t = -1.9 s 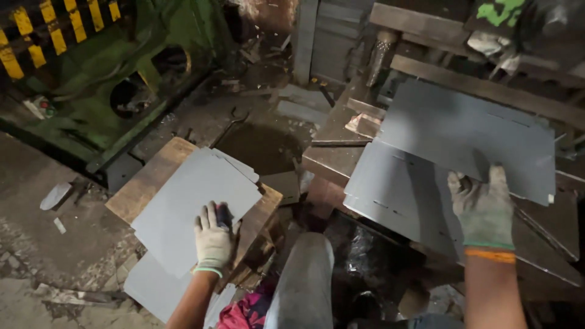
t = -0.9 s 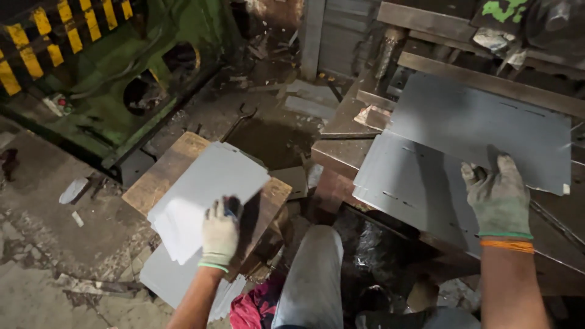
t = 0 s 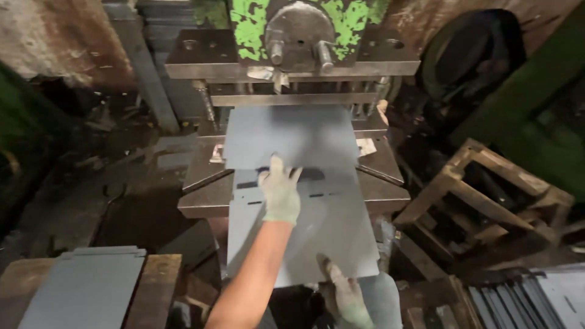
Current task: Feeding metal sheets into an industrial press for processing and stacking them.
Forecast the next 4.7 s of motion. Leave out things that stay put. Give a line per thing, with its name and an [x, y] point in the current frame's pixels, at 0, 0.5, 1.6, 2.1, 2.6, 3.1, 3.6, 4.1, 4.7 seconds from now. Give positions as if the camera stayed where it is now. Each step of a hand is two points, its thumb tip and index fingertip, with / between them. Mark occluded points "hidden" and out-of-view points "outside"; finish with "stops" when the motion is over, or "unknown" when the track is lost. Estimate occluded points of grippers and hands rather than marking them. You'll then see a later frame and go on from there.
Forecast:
grey metal sheet: [306, 236] [301, 254] [276, 139] [299, 139] [299, 140] [314, 134] [304, 212] [305, 224] [303, 213]
grey metal sheet: [291, 137] [295, 134] [302, 197] [300, 257] [297, 251] [259, 196] [296, 139] stops
left hand: [272, 159]/[271, 167] [281, 149]/[281, 157] [253, 158]/[254, 160] [284, 152]/[281, 156] [292, 167]/[292, 170] [206, 210]/[209, 229] [275, 155]/[273, 160] [278, 154]/[272, 162] [281, 153]/[279, 160]
right hand: [331, 267]/[330, 252] [328, 284]/[337, 270] [330, 234]/[320, 224] [335, 292]/[331, 275] [350, 284]/[350, 272] [337, 159]/[324, 163] [341, 248]/[327, 239] [345, 253]/[336, 241] [338, 248]/[331, 240]

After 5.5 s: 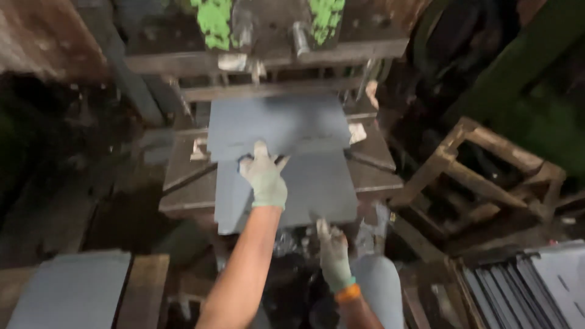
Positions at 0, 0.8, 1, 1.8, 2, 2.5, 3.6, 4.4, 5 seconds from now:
grey metal sheet: [278, 125] [271, 135] [271, 155] [288, 206] [329, 226] [305, 191] stops
grey metal sheet: [73, 292] [73, 292] outside [119, 253] [242, 185] [283, 140] [276, 172] [303, 268] [298, 271]
grey metal sheet: hidden hidden hidden outside outside outside outside [261, 193] [283, 172]
left hand: [259, 142]/[258, 147] [212, 196]/[220, 201] [119, 294]/[90, 307] [87, 296]/[101, 293] [217, 218]/[220, 219] [266, 154]/[268, 159] outside [253, 163]/[254, 169] [257, 158]/[257, 165]
right hand: [321, 228]/[313, 229] [305, 151]/[296, 150] [309, 185]/[305, 182] [315, 252]/[305, 244] [303, 252]/[306, 239] [313, 238]/[298, 232] [310, 191]/[305, 176] [337, 299]/[340, 284] [334, 313]/[337, 292]

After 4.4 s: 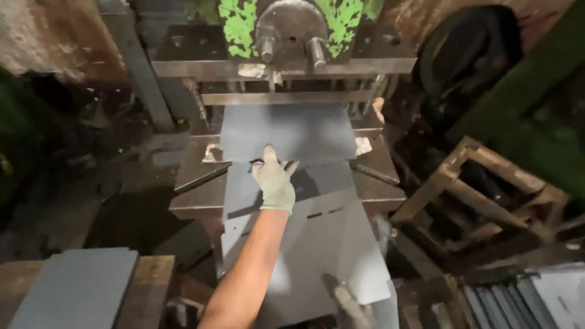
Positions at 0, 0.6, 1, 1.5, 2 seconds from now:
grey metal sheet: [306, 256] [302, 260] [306, 263] [252, 223] [262, 158]
grey metal sheet: [288, 133] [302, 131] [289, 147] [311, 128] [308, 216]
left hand: [266, 153]/[266, 160] [269, 149]/[268, 157] [270, 151]/[271, 161] [211, 213]/[223, 220] [233, 173]/[234, 178]
right hand: [337, 288]/[341, 276] [334, 304]/[338, 285] [340, 294]/[336, 281] [340, 171]/[311, 171] [327, 239]/[322, 225]

